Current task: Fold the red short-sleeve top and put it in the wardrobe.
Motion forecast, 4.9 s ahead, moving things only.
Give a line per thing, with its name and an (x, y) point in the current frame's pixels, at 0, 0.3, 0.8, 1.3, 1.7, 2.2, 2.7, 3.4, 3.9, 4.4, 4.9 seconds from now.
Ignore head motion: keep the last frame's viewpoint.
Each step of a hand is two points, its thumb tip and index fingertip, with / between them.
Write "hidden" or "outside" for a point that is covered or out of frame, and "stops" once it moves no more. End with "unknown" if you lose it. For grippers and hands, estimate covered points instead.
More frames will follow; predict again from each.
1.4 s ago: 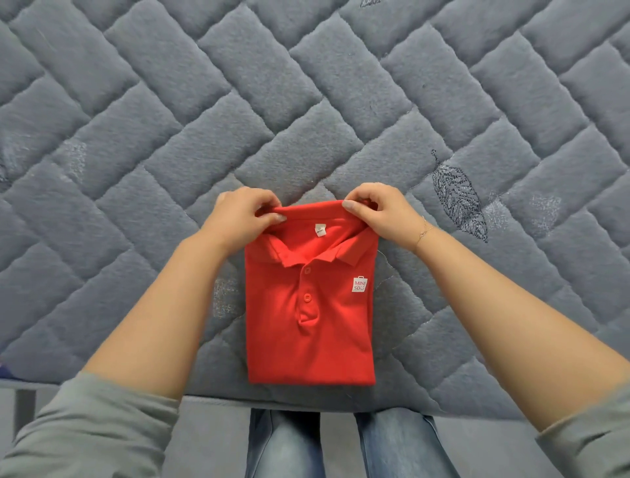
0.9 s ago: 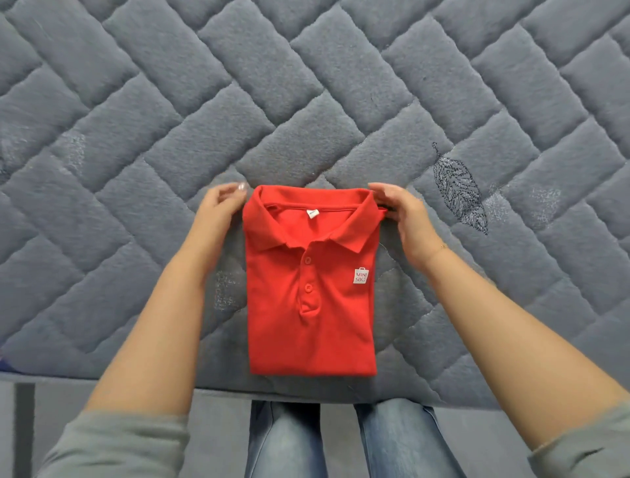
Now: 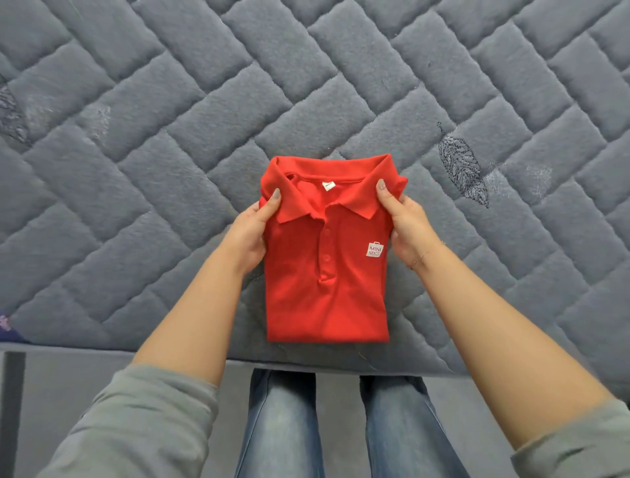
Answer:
red polo shirt: (328, 251) (328, 278) hidden hidden hidden hidden hidden hidden hidden hidden hidden
left hand: (282, 193)/(294, 195) (253, 250)/(258, 234) unknown
right hand: (375, 185)/(367, 186) (391, 208)/(381, 197) unknown

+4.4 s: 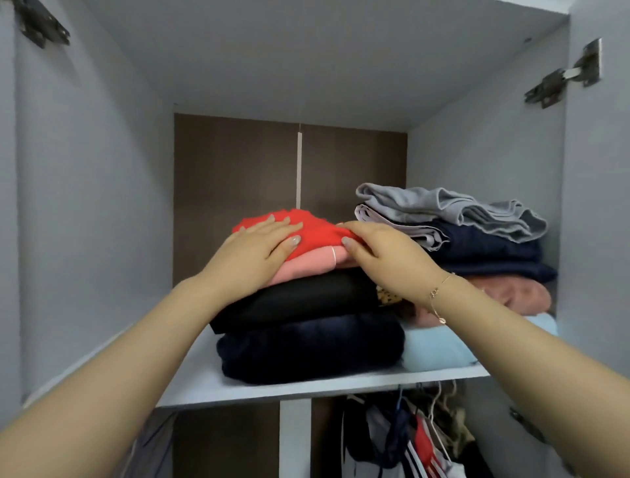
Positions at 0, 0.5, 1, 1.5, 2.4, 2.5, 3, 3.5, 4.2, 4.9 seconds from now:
wardrobe door with black handle: (598, 256) (598, 256) (598, 256) (587, 417) outside outside outside outside (479, 421) (467, 389)
plain grey wardrobe door: (9, 246) (9, 246) (9, 246) (9, 246) (9, 246) (9, 246) outside outside (172, 427) (166, 398)
left hand: (294, 238)/(300, 221) (523, 330)/(559, 294) outside outside unknown
right hand: (343, 239)/(335, 230) outside unknown

